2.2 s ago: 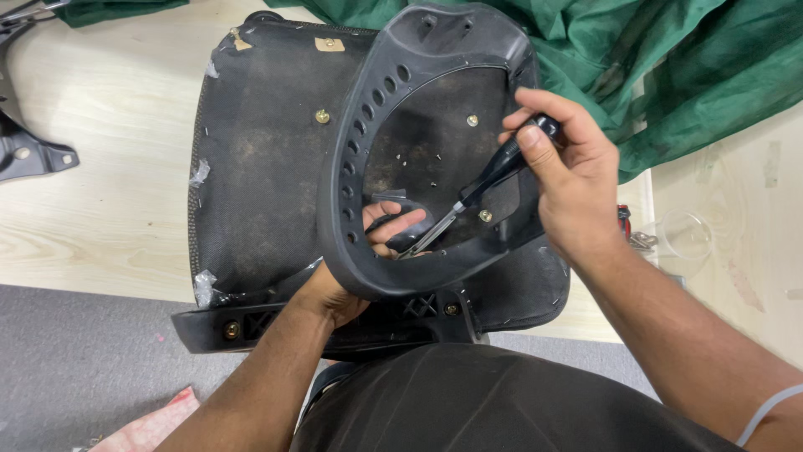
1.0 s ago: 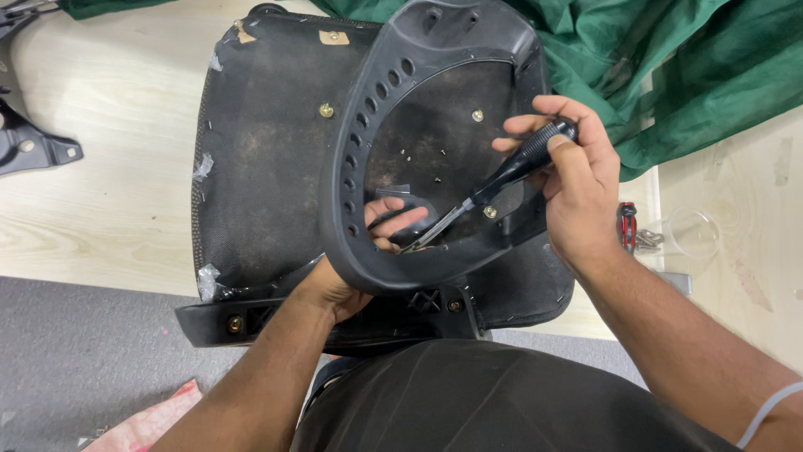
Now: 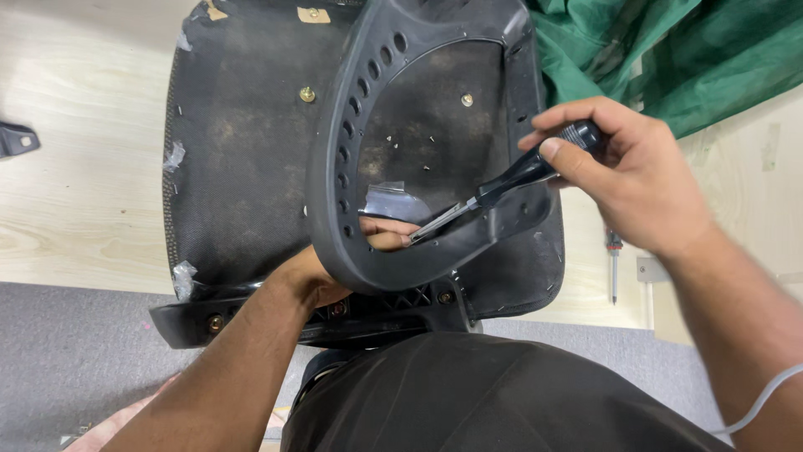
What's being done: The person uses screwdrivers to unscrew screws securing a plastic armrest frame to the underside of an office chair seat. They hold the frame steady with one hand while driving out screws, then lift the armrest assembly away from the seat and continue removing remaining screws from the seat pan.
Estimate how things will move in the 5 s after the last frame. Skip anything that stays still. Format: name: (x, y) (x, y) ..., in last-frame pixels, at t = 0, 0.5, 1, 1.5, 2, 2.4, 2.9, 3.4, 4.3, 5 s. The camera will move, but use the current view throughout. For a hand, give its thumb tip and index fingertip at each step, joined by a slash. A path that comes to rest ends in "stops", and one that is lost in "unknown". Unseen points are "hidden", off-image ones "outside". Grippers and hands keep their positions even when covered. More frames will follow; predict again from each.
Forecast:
black-handled screwdriver: (508, 183) (509, 223) (489, 242) (502, 237) (512, 241) (489, 237) (505, 231) (509, 236) (509, 185) (415, 206)
right hand: (549, 143)/(537, 124) (526, 217)/(515, 223) (527, 264)/(494, 233) (530, 249)/(507, 233) (533, 239)/(501, 229) (532, 265)/(493, 238) (530, 248)/(509, 225) (529, 235)/(501, 230) (502, 223)/(493, 209) (414, 239)/(428, 215)

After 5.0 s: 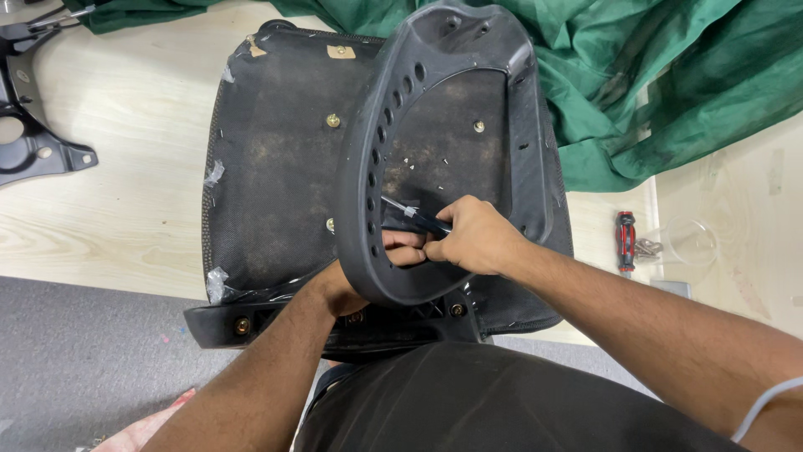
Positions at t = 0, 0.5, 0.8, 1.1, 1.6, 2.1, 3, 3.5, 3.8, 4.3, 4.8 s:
black-handled screwdriver: (429, 222) (429, 222) (427, 222) (424, 222) (425, 226) (508, 224) (511, 234) (511, 235) (512, 233) (505, 229) (493, 232)
right hand: (428, 252)/(441, 231) (428, 255)/(443, 240) (431, 256)/(445, 250) (431, 257)/(440, 242) (435, 257)/(436, 248) (521, 242)/(508, 219) (529, 235)/(516, 227) (529, 236)/(516, 228) (528, 236)/(515, 228) (519, 235)/(514, 224) (536, 246)/(505, 229)

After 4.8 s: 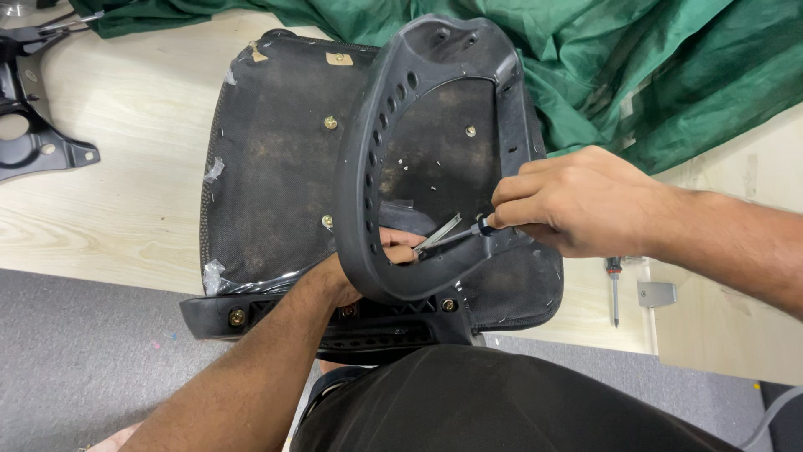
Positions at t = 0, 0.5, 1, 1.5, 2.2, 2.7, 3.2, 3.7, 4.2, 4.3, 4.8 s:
black-handled screwdriver: (487, 225) (502, 216) (509, 217) (503, 218) (503, 222) (502, 221) (498, 218) (509, 219) (500, 192) (501, 190) (511, 202)
right hand: (527, 238)/(498, 222) (521, 228)/(502, 205) (540, 223)/(512, 205) (518, 233)/(500, 208) (527, 222)/(521, 212) (526, 243)/(492, 214) (504, 228)/(502, 214) (536, 234)/(485, 216) (517, 157)/(531, 136) (521, 165)/(547, 135) (555, 168)/(563, 142)

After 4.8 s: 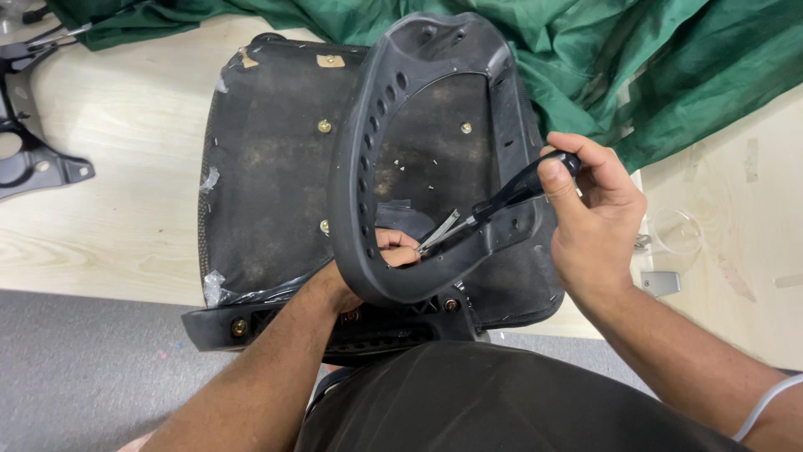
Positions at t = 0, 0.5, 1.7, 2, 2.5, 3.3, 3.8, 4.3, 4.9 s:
black-handled screwdriver: (504, 198) (501, 192) (495, 193) (497, 187) (494, 187) (543, 160) (441, 223) (440, 220) (512, 211)
right hand: (547, 162)/(555, 135) (541, 163)/(565, 122) (529, 162)/(526, 135) (533, 157)/(532, 121) (516, 161)/(516, 128) (511, 133)/(524, 102) (430, 249)/(445, 248) (434, 243)/(438, 240) (460, 145)/(469, 155)

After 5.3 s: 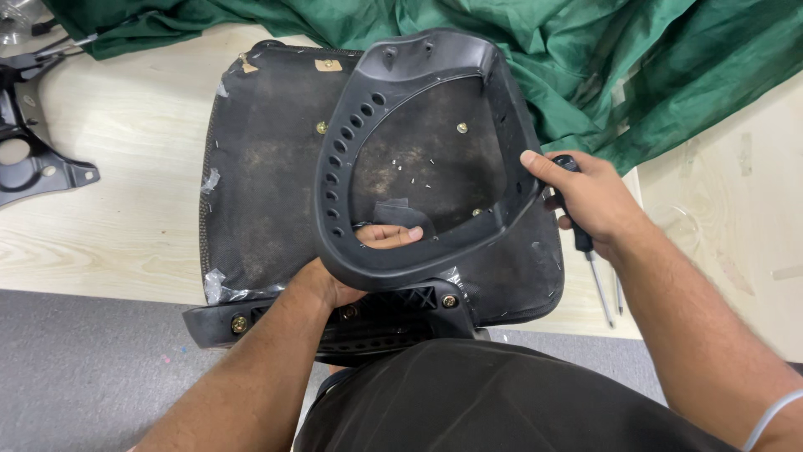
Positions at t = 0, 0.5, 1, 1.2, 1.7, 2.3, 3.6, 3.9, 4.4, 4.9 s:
black-handled screwdriver: (581, 234) (583, 224) (584, 236) (583, 241) (568, 252) (547, 270) (569, 254) (575, 277) (509, 271) (532, 210)
black plastic armrest frame: (427, 158) (437, 164) (451, 168) (453, 170) (438, 175) (413, 193) (413, 160) (441, 148) (441, 145) (433, 141)
left hand: (417, 230)/(420, 253) (380, 239)/(425, 255) (388, 257)/(421, 277) (394, 262)/(417, 281) (380, 258)/(381, 265) (298, 242)/(298, 236) (326, 159)/(307, 161) (346, 121)/(328, 108) (398, 145)/(355, 105) (391, 229)/(358, 176)
right hand: (527, 159)/(533, 171) (540, 157)/(547, 170) (549, 172)/(551, 177) (546, 173)/(547, 179) (525, 202)/(524, 185) (524, 196)/(524, 189) (529, 239)/(537, 232) (537, 267)/(546, 278) (472, 270)/(486, 279) (556, 184)/(538, 177)

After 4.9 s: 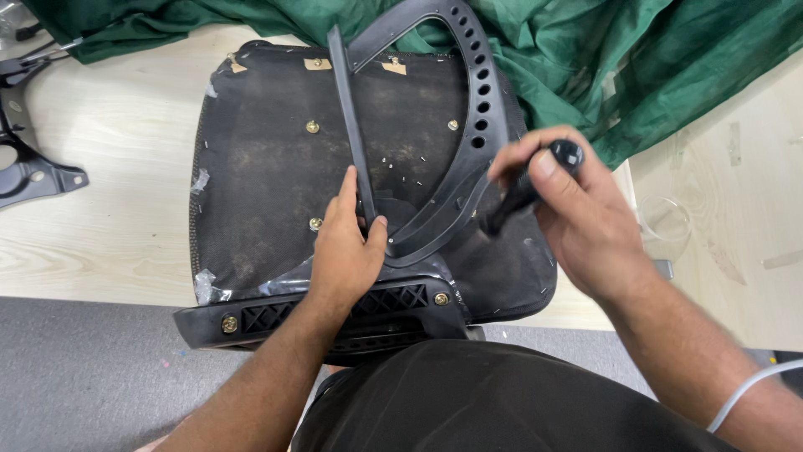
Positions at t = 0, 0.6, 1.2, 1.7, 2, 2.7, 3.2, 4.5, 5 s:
black-handled screwdriver: (517, 196) (438, 195) (409, 204) (421, 197) (428, 197) (439, 185) (439, 203) (426, 190) (430, 185)
black plastic armrest frame: (420, 136) (415, 126) (412, 129) (405, 129) (406, 127) (408, 117) (415, 118) (418, 127) (418, 119)
left hand: (381, 223)/(347, 172) (382, 235)/(359, 198) (382, 235)/(360, 197) (398, 222)/(422, 179) (424, 229)/(434, 197) (437, 225)/(441, 192) (428, 219)/(444, 192) (434, 227)/(441, 189) (438, 226)/(422, 192)
right hand: (539, 169)/(522, 163) (433, 192)/(438, 165) (410, 215)/(412, 164) (425, 208)/(411, 166) (429, 202)/(404, 168) (443, 194)/(425, 154) (446, 196)/(414, 159) (438, 186)/(421, 156) (442, 189)/(418, 154)

